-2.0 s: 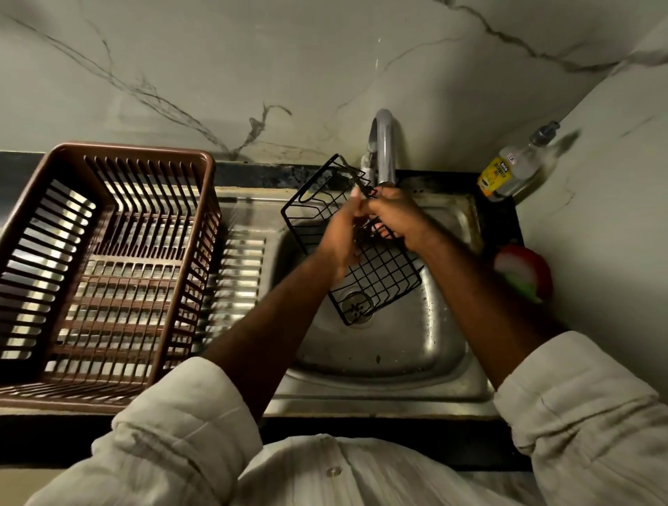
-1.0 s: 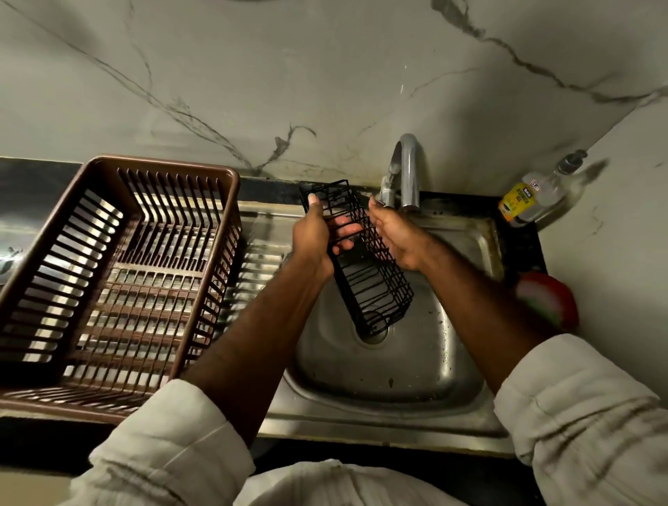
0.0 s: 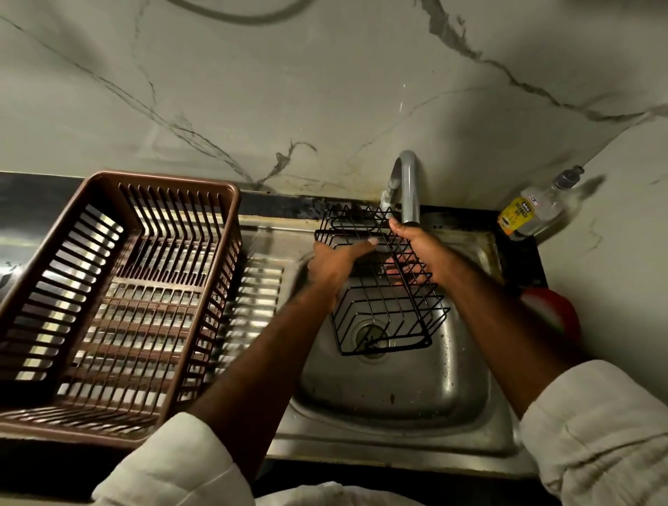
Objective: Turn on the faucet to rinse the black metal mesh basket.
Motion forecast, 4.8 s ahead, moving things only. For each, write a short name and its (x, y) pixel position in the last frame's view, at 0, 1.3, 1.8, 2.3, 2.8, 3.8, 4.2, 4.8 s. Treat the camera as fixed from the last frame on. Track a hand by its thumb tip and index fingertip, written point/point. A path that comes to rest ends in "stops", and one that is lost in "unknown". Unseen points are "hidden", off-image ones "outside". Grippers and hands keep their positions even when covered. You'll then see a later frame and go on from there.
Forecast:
black metal mesh basket: (380, 280) (377, 301) (377, 299) (402, 286) (411, 282) (409, 286) (408, 291) (400, 294)
left hand: (374, 238)/(326, 244) (371, 263)/(345, 266) (370, 281)/(375, 262) (391, 256)/(393, 239) (402, 250)/(393, 229) (409, 252)/(404, 246) (398, 270)/(393, 247) (377, 266)/(381, 259)
right hand: (386, 220)/(390, 235) (376, 267)/(368, 239) (403, 239)/(399, 234) (400, 248)/(437, 227) (403, 248)/(457, 237) (394, 256)/(444, 243) (393, 265)/(442, 253) (384, 272)/(431, 263)

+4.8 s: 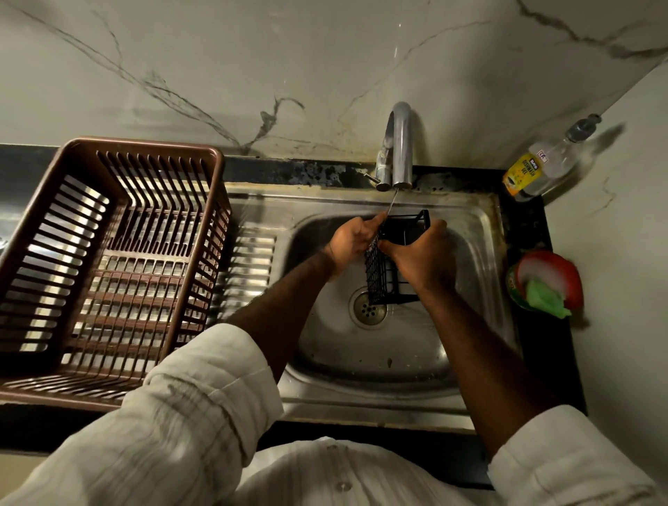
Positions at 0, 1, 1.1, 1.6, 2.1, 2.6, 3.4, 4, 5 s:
left hand: (370, 232)/(376, 225) (370, 210)/(379, 228) (372, 209)/(382, 225) (373, 204)/(387, 221) (363, 196)/(383, 215) (366, 190)/(388, 214) (380, 189)/(402, 214) (405, 190)/(421, 214) (343, 229)/(346, 245)
right hand: (377, 239)/(428, 228) (387, 230)/(414, 227) (390, 228)/(417, 226) (395, 223)/(416, 227) (401, 224)/(414, 231) (395, 228)/(388, 230) (419, 199)/(408, 190) (424, 207)/(421, 198) (465, 203)/(448, 221)

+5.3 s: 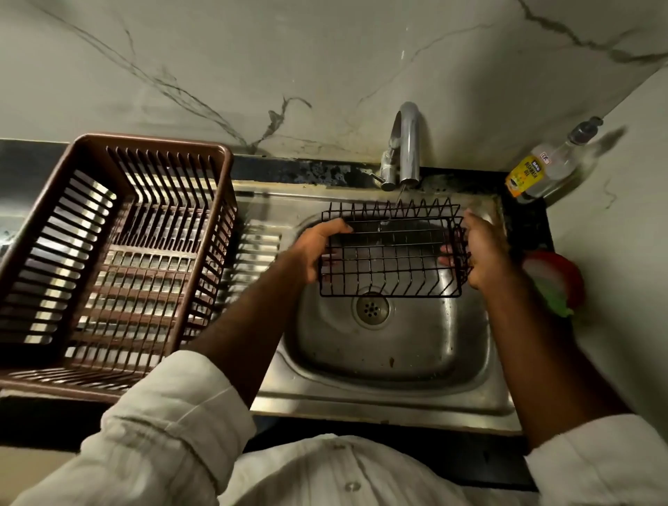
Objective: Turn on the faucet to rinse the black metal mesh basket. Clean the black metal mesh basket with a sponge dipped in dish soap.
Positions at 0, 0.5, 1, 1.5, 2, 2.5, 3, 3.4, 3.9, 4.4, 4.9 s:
black metal mesh basket: (391, 250) (384, 261) (370, 257) (362, 260) (366, 254) (373, 252) (374, 252) (369, 254) (377, 253) (383, 256) (376, 294)
left hand: (353, 227)/(350, 238) (375, 234)/(352, 235) (378, 235)/(339, 211) (388, 258)/(361, 196) (389, 259)/(389, 202) (393, 270)/(397, 212) (401, 270)/(400, 229) (402, 267)/(399, 228) (400, 272)/(400, 221) (396, 281)/(404, 215) (409, 292)/(391, 227)
right hand: (462, 212)/(446, 228) (405, 214)/(426, 202) (384, 190)/(373, 202) (379, 207)/(370, 225) (395, 231)/(389, 235) (405, 233)/(398, 221) (396, 163)/(386, 169) (401, 168)/(376, 163) (418, 154)/(392, 163) (433, 229)/(428, 218) (427, 289)/(421, 264)

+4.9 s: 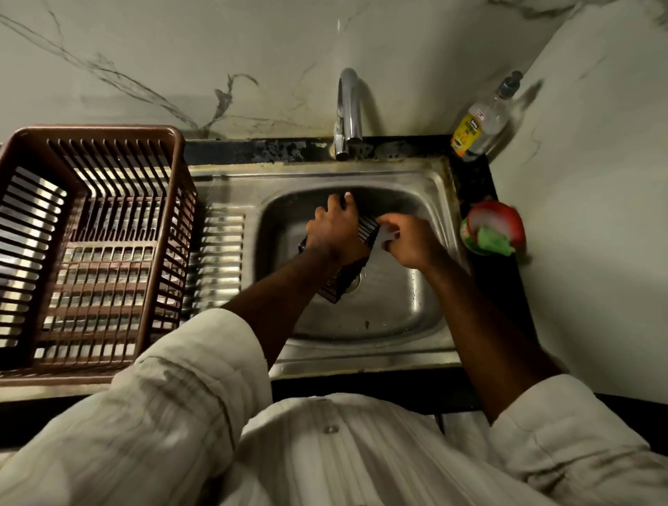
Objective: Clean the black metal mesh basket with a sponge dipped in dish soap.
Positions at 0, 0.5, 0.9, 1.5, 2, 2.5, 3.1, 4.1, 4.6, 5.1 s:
black metal mesh basket: (339, 256) (370, 264) (375, 265) stops
green sponge: (494, 242) hidden hidden hidden (509, 232) (511, 228) hidden (498, 213) (514, 218) (516, 225)
left hand: (370, 249)/(346, 192) (397, 268)/(371, 209) (399, 272)/(376, 214) (401, 273)/(377, 216) (401, 272)/(377, 215) (401, 273)/(377, 215) (400, 274)/(377, 213) (399, 273)/(370, 213) stops
right hand: (386, 246)/(378, 224) (481, 232)/(477, 231) (476, 231)/(474, 239) (472, 229)/(490, 215) (496, 214)/(496, 207) (500, 216)/(497, 210) (498, 209)/(484, 205) (500, 210)/(494, 199) (513, 194)/(509, 202) (498, 200)/(511, 205)

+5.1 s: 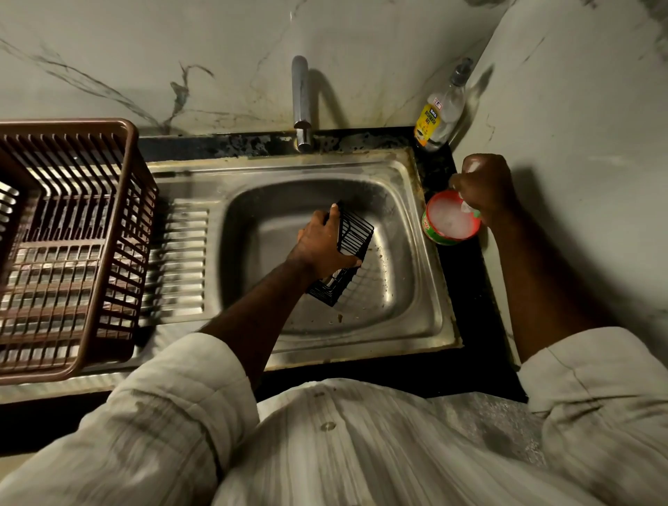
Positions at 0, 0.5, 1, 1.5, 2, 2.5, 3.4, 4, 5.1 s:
black metal mesh basket: (339, 254) (340, 253) (339, 253) (339, 253) (341, 258) (330, 268) (324, 271) (324, 267) (326, 263)
green sponge: (472, 207) (455, 192) (458, 192) (459, 194) (411, 186) (312, 224) (315, 211) (324, 206) (318, 212)
left hand: (361, 261)/(330, 202) (361, 261)/(331, 201) (361, 262)/(330, 202) (357, 264)/(330, 204) (332, 257)/(317, 258) (319, 259)/(310, 272) (323, 264)/(313, 268) (318, 261)/(308, 268) (317, 264)/(309, 261)
right hand: (454, 183)/(465, 187) (457, 203)/(448, 183) (447, 190)/(449, 179) (462, 200)/(450, 179) (399, 185)/(404, 174) (330, 229)/(307, 222) (322, 221)/(320, 204) (328, 221)/(331, 205) (333, 221)/(329, 216)

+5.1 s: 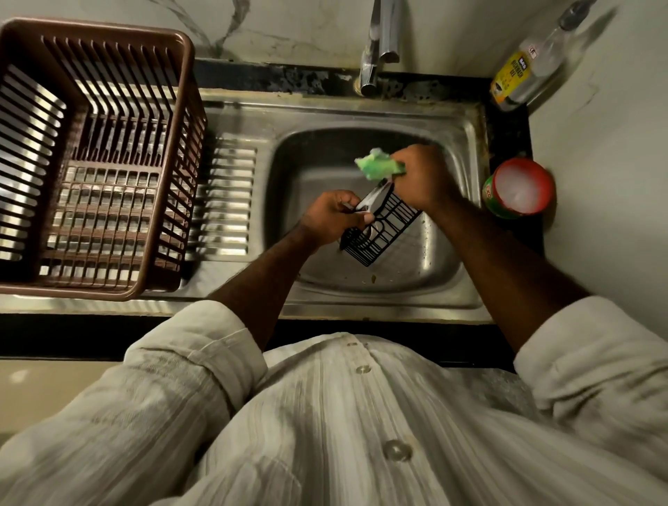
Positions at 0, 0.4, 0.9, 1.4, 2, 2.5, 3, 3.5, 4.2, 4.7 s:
green sponge: (379, 165) (366, 173) (378, 161) (416, 140) (395, 168) (375, 194) (356, 188) (379, 184) (379, 196) (355, 219)
left hand: (370, 220)/(362, 217) (369, 218)/(366, 211) (364, 219)/(365, 208) (361, 206)/(360, 211) (360, 200)/(357, 204) (358, 198)/(356, 203) (346, 205)/(354, 200) (351, 203)/(357, 200) stops
right hand: (394, 177)/(390, 171) (383, 186)/(378, 180) (399, 176)/(394, 170) (425, 161)/(420, 143) (415, 178)/(407, 162) (386, 210)/(388, 205) (363, 202)/(361, 196) (398, 198)/(392, 191) (397, 198)/(386, 184) (354, 216)/(359, 210)

